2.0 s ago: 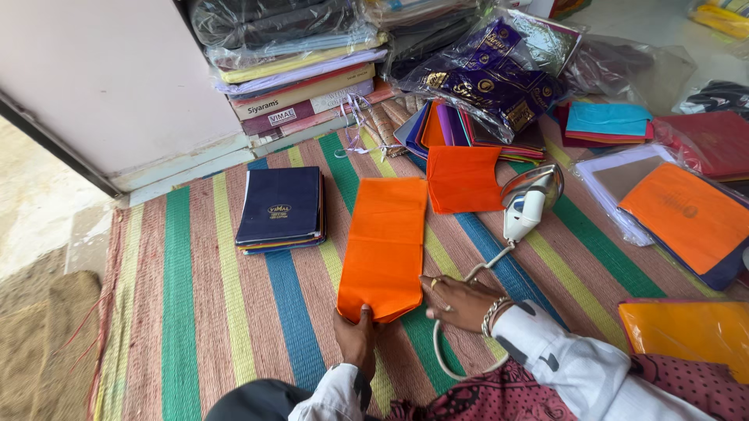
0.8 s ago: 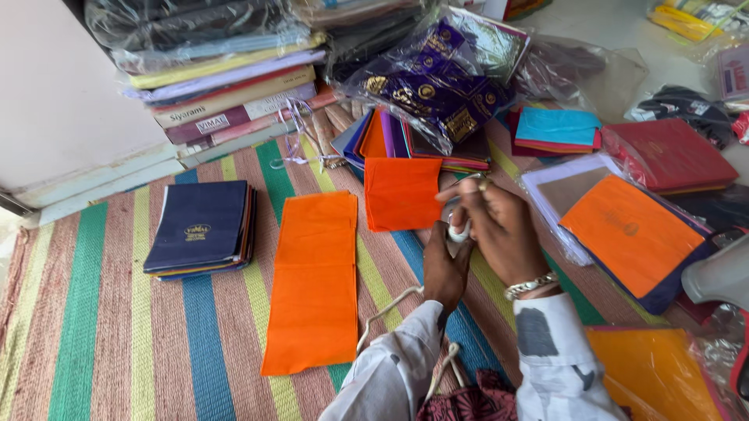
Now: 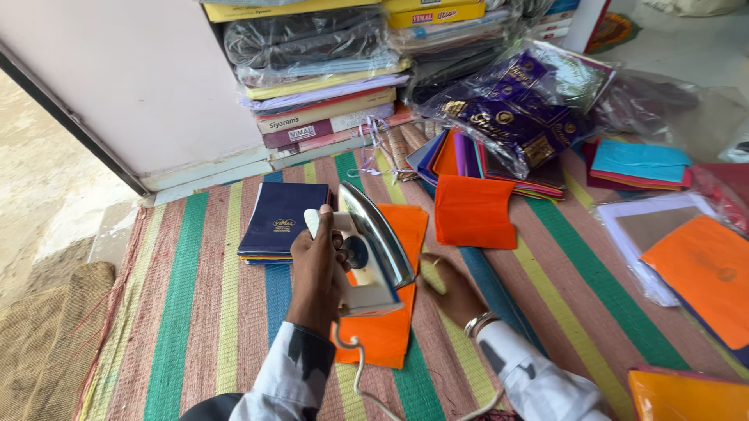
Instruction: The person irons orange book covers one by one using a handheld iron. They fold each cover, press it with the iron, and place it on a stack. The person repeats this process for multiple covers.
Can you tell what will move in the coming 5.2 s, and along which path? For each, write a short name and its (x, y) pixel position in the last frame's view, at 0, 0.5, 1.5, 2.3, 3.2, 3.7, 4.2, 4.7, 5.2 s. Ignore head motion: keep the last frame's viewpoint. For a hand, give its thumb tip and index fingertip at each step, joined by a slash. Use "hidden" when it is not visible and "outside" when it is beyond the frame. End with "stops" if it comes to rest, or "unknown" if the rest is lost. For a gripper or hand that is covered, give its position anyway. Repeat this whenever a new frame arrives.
white and chrome electric iron: (364, 251) (370, 259) (367, 222) (386, 220) (399, 228) (398, 226) (381, 267) (375, 225) (373, 237)
left hand: (325, 210)/(335, 234) (382, 228)/(363, 232) (373, 195)/(358, 201) (386, 197)/(377, 199) (408, 205)/(395, 208) (404, 204)/(398, 206) (392, 243)/(379, 247) (379, 200)/(368, 207) (381, 211)/(365, 217)
right hand: (423, 283)/(422, 261) (405, 315)/(406, 274) (404, 262)/(413, 231) (405, 260)/(416, 230) (420, 257)/(423, 232) (423, 261)/(428, 258) (412, 264)/(417, 238) (411, 258)/(416, 233) (409, 261)/(413, 233)

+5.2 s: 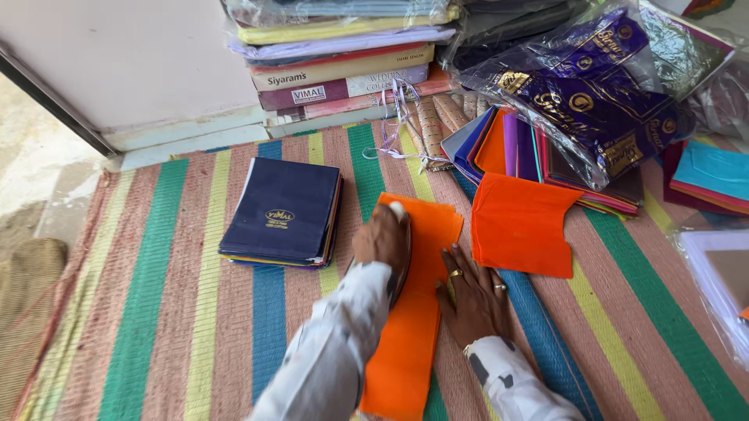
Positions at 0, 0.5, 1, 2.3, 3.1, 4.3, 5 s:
white and chrome electric iron: (392, 246) (384, 280) (417, 237) (380, 234) (371, 276) (369, 349) (390, 349)
orange fabric book cover: (414, 302) (414, 302) (414, 302) (414, 302) (414, 302) (413, 352) (407, 372)
left hand: (407, 216)/(385, 220) (400, 248)/(378, 249) (432, 210)/(414, 210) (392, 209)/(372, 211) (386, 244)/(363, 246) (387, 309)/(362, 303) (409, 312)/(382, 314)
right hand: (439, 288)/(447, 251) (438, 288)/(448, 252) (442, 285)/(453, 251) (438, 283)/(450, 247) (438, 283)/(452, 248) (406, 387)/(427, 408) (438, 348)/(450, 312)

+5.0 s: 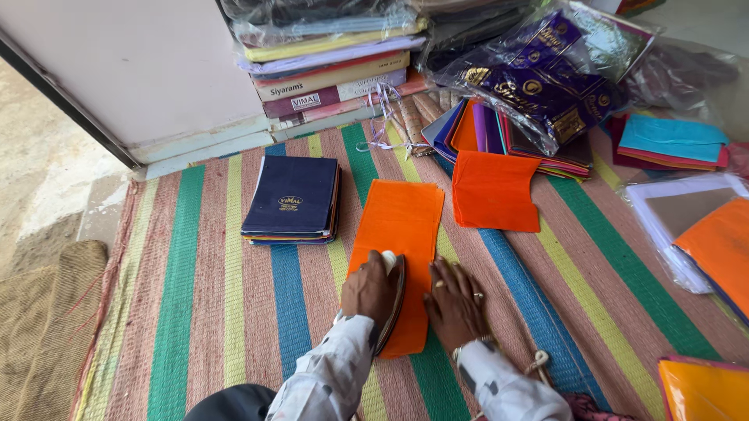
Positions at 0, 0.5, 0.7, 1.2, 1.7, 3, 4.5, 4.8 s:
white and chrome electric iron: (387, 295) (402, 315) (404, 314) (407, 305) (388, 270) (354, 307) (319, 266) (307, 266)
orange fabric book cover: (398, 246) (398, 246) (398, 246) (398, 246) (398, 246) (398, 246) (382, 262) (377, 260)
left hand: (400, 262)/(378, 268) (416, 289)/(398, 291) (419, 288)/(401, 294) (415, 275)/(405, 280) (398, 244)/(382, 250) (362, 273)/(344, 283) (315, 260)/(302, 277) (299, 260)/(289, 275)
right hand: (428, 294)/(435, 263) (438, 287)/(437, 252) (443, 289)/(432, 254) (435, 284)/(436, 250) (423, 288)/(427, 253) (414, 291)/(427, 253) (367, 362)/(365, 328) (358, 342)/(365, 332)

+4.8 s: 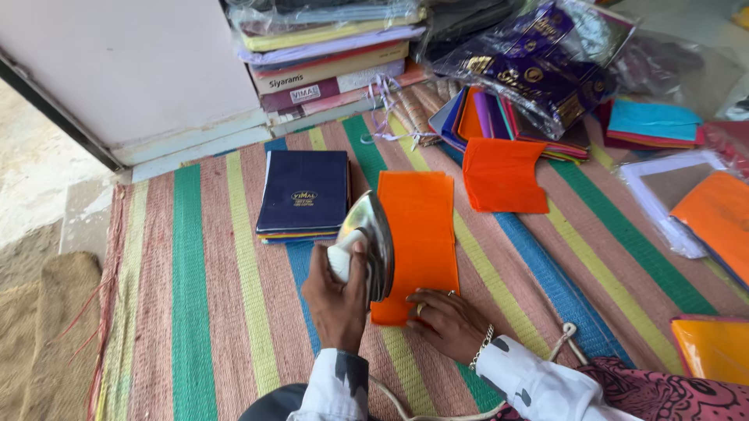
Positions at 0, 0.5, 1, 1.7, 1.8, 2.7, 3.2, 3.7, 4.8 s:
white and chrome electric iron: (365, 250) (349, 231) (357, 225) (362, 227) (364, 229) (394, 191) (395, 205) (400, 202) (430, 187)
orange fabric book cover: (418, 243) (418, 211) (405, 202) (420, 193) stops
left hand: (358, 245)/(346, 261) (347, 237)/(333, 258) (353, 234)/(344, 252) (360, 226)/(349, 242) (365, 225)/(356, 243) (399, 162)/(385, 169) (401, 178)/(386, 185) (397, 173)/(389, 179) (442, 162)/(424, 166)
right hand: (408, 325)/(414, 314) (427, 181)/(430, 181) (412, 163)/(415, 154) (416, 230)/(422, 205) (414, 231)/(422, 204) (431, 220)/(438, 195) (442, 220)/(444, 195) (447, 220)/(447, 197) (459, 219)/(461, 202)

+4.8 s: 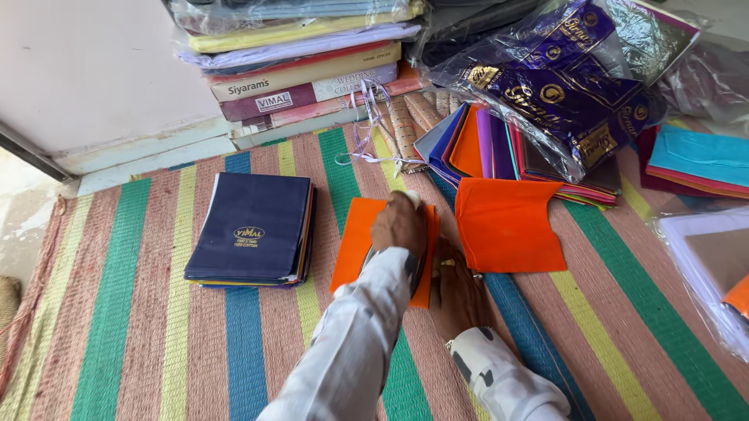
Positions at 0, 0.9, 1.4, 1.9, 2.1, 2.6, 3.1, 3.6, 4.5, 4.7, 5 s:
white and chrome electric iron: (404, 234) (407, 242) (375, 224) (353, 279) (359, 235) (381, 285) (396, 243) (330, 328) (271, 296) (262, 284) (251, 278)
orange fabric book cover: (369, 246) (369, 246) (369, 246) (369, 246) (369, 246) (369, 246) (369, 246) (369, 246) (371, 259) (363, 251) (403, 269)
left hand: (420, 205)/(400, 208) (421, 214)/(404, 217) (382, 194)/(365, 200) (361, 245)/(341, 249) (370, 207)/(351, 211) (398, 252)/(381, 258) (409, 218)/(390, 220) (343, 305)/(318, 300) (271, 288)/(261, 301) (264, 283)/(243, 310) (249, 280)/(231, 307)
right hand: (437, 276)/(442, 254) (436, 276)/(442, 252) (422, 276)/(425, 246) (420, 277)/(424, 244) (421, 275)/(425, 243) (431, 273)/(430, 242) (435, 275)/(433, 243) (426, 271)/(426, 244) (381, 298)/(385, 292) (401, 250)/(400, 242) (429, 219)/(428, 225)

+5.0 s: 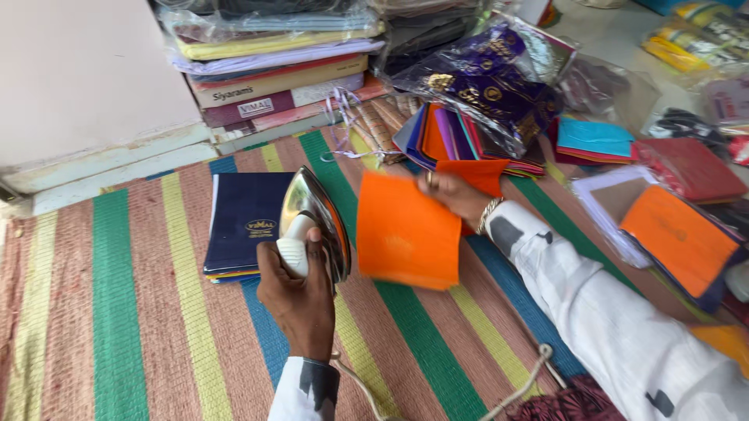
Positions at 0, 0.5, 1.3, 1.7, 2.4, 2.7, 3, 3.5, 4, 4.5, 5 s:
white and chrome electric iron: (312, 230) (317, 224) (308, 220) (366, 259) (365, 231) (372, 276) (368, 230) (385, 265) (398, 255) (403, 227) (416, 256)
orange fabric book cover: (407, 230) (391, 263) (380, 246) (400, 244) (450, 221) stops
left hand: (314, 231)/(295, 259) (320, 224)/(302, 254) (316, 222)/(297, 252) (371, 236)/(336, 234) (367, 203)/(350, 207) (375, 242)/(357, 247) (369, 200)/(355, 206) (393, 237)/(375, 242) (407, 229)/(390, 236) (413, 201)/(396, 206) (430, 230)/(413, 234)
right hand: (422, 187)/(419, 194) (395, 225)/(402, 229) (395, 216)/(394, 199) (406, 268)/(410, 234) (407, 270)/(419, 229) (407, 271)/(421, 228) (407, 269)/(423, 226) (422, 259)/(427, 228) (431, 255)/(435, 222) (435, 256)/(446, 216) (441, 255)/(452, 219)

